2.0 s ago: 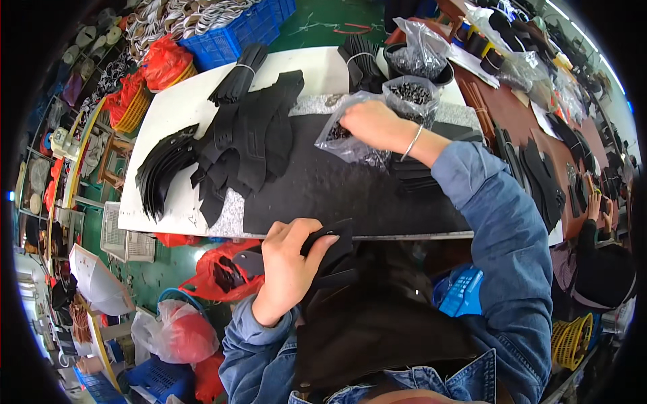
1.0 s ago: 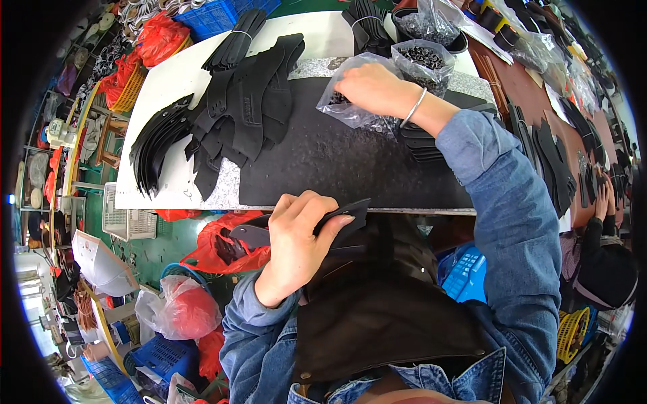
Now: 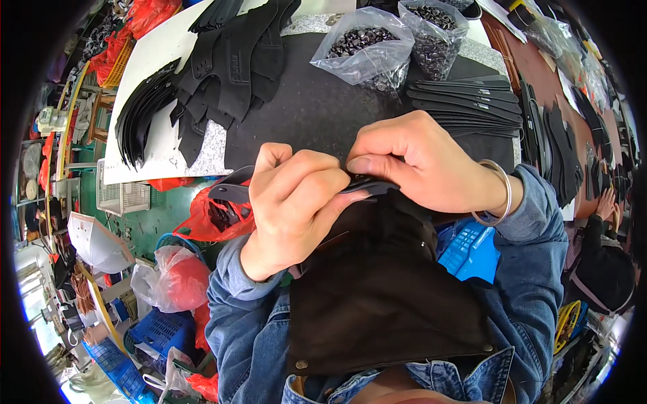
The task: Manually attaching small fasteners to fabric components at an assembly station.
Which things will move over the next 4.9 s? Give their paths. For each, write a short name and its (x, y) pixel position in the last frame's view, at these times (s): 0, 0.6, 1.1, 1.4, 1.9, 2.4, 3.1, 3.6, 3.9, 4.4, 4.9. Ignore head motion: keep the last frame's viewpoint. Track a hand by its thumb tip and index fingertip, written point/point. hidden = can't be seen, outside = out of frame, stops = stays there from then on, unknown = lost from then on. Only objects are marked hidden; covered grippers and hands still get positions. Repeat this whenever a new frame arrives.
black fabric sandal upper with strap: (349, 188) (319, 195) (99, 113) hidden hidden hidden hidden hidden hidden hidden hidden
black fabric sandal upper: (243, 59) (243, 59) (243, 59) (243, 59) (287, 78) (339, 108) (347, 111) (346, 111) (325, 120) (331, 112) (336, 117)
black strap with white print: hidden hidden hidden hidden hidden (478, 86) (460, 88) (452, 81) (379, 99) (345, 127) (347, 133)
left hand: (358, 196)/(344, 181) (338, 193)/(325, 181) (131, 78)/(123, 79) (200, 85)/(187, 82) (191, 78)/(181, 73) (288, 154)/(277, 142) (295, 182)/(298, 155) (288, 179)/(298, 153) (283, 176)/(284, 144) (291, 177)/(301, 156) (291, 181)/(298, 164)
right hand: (351, 168)/(356, 164) (335, 209)/(350, 183) (405, 145)/(383, 79) (452, 132)/(450, 99) (495, 142)/(500, 132) (483, 51)/(480, 45) (468, 84)/(457, 72) (475, 81)/(466, 71) (445, 79)/(431, 71) (428, 15)/(428, 10) (429, 0)/outside

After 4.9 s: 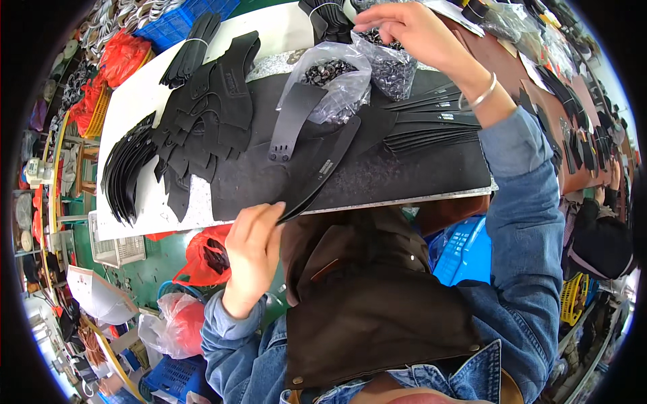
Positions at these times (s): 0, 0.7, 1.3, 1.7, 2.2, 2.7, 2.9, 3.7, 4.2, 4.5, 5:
black fabric sandal upper: (308, 162) (299, 192) (291, 191) (318, 189) (330, 189) (321, 188) (320, 185) (325, 185) (302, 201) (309, 223) (308, 234)
black strap with white print: (323, 170) (317, 176) (339, 164) (353, 157) (363, 159) (357, 155) (359, 152) (342, 197) (319, 207) (319, 225) (309, 239)
left hand: (278, 225)/(281, 209) (278, 210)/(262, 179) (289, 226)/(250, 169) (322, 258)/(314, 245) (307, 231)/(308, 223) (304, 222)/(311, 215) (304, 227)/(314, 218) (303, 226)/(304, 214) (303, 225)/(285, 218) (311, 231)/(293, 228) (303, 243)/(292, 238)
right hand: (382, 22)/(365, 22) (309, 200)/(298, 187) (300, 214)/(299, 205) (340, 233)/(336, 229) (342, 233)/(339, 232) (337, 230)/(337, 227) (337, 231)/(340, 228) (321, 78)/(313, 74) (307, 137)/(293, 140) (295, 215)/(305, 207) (310, 270)/(305, 228)

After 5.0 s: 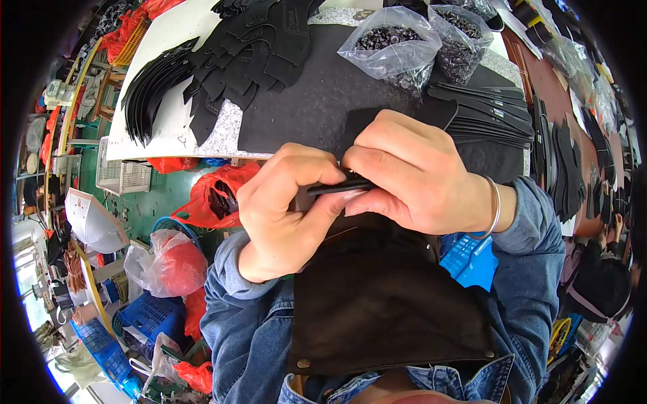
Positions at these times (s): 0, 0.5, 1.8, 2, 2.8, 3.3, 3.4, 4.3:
black fabric sandal upper: (352, 177) (356, 171) (349, 168) (354, 163) (358, 162) (366, 173) (367, 172) (331, 176)
black strap with white print: (344, 187) (346, 182) hidden hidden hidden (377, 152) (378, 150) (335, 153)
left hand: (339, 188)/(335, 174) (346, 176)/(340, 166) (339, 157)/(330, 146) (341, 155)/(333, 146) (343, 144)/(334, 136) (355, 178)/(339, 164) (356, 181)/(337, 166) (336, 164)/(322, 151)
right hand: (345, 216)/(353, 167) (351, 209)/(360, 160) (456, 21)/(454, 18) (459, 9)/(454, 4) (407, 126)/(407, 96) (399, 161)/(427, 155) (401, 165)/(430, 162) (384, 40)/(381, 34)

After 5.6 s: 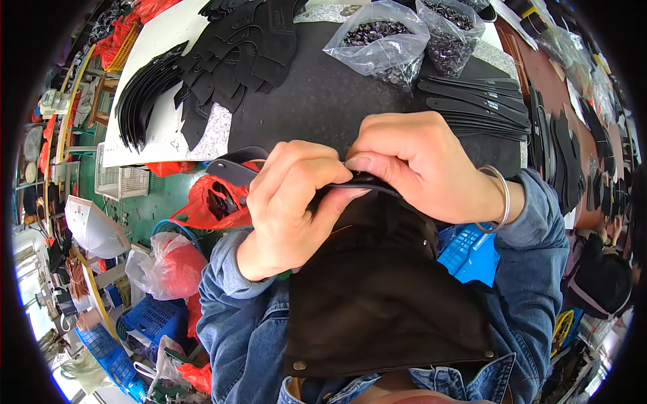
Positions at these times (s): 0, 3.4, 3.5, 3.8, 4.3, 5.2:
black fabric sandal upper: (278, 28) (338, 116) (339, 116) (348, 122) (342, 141) (320, 154)
black strap with white print: hidden (308, 160) (309, 160) (317, 160) (325, 132) (313, 165)
left hand: (351, 186)/(343, 172) (281, 173)/(292, 150) (282, 174)/(293, 150) (290, 172)/(296, 154) (299, 151)/(304, 141) (306, 175)/(321, 138)
right hand: (348, 170)/(353, 159) (451, 19)/(459, 23) (453, 18)/(459, 20) (453, 17)/(459, 17) (353, 110)/(361, 102) (333, 163)/(339, 141)

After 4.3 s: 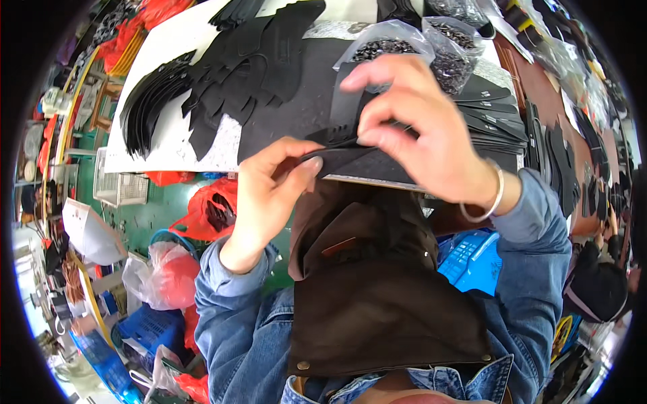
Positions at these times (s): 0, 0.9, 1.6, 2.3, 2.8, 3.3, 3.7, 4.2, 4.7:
black fabric sandal upper: (354, 157) (333, 169) (348, 162) (325, 185) (303, 183) (295, 179) (335, 178) (326, 182) (343, 181)
black strap with white print: (339, 147) (328, 179) (367, 172) (319, 195) (288, 193) (282, 186) (323, 175) hidden hidden
left hand: (312, 165)/(316, 155) (320, 189)/(337, 154) (316, 205)/(311, 185) (330, 193)/(307, 182) (299, 190)/(284, 180) (290, 183)/(268, 173) (297, 172)/(276, 130) (321, 170)/(313, 161) (341, 175)/(330, 170)
right hand: (367, 128)/(376, 121) (346, 177)/(353, 157) (384, 53)/(380, 49) (313, 171)/(319, 170) (309, 216)/(305, 172) (311, 201)/(310, 169) (373, 166)/(366, 151) (446, 41)/(442, 37) (448, 37)/(449, 36)

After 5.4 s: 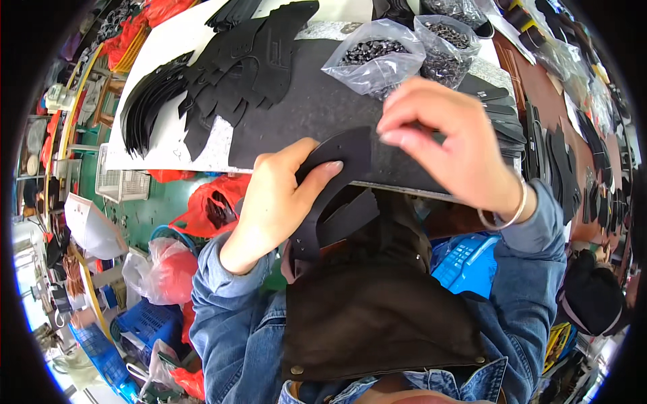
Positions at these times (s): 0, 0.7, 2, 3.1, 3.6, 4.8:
black fabric sandal upper: (329, 177) (329, 178) (340, 197) (113, 83) hidden hidden
black strap with white print: hidden (349, 154) (350, 192) hidden hidden hidden
black fabric sandal upper: (275, 50) (275, 50) (275, 50) (275, 50) (275, 57) (344, 133)
left hand: (334, 167)/(321, 163) (349, 182)/(327, 167) (347, 203)/(333, 188) (136, 54)/(128, 54) (272, 82)/(249, 78) (303, 189)/(315, 165)
right hand: (392, 135)/(392, 127) (354, 167)/(360, 153) (348, 177)/(347, 175) (392, 151)/(372, 93) (468, 106)/(466, 79) (410, 55)/(403, 43)

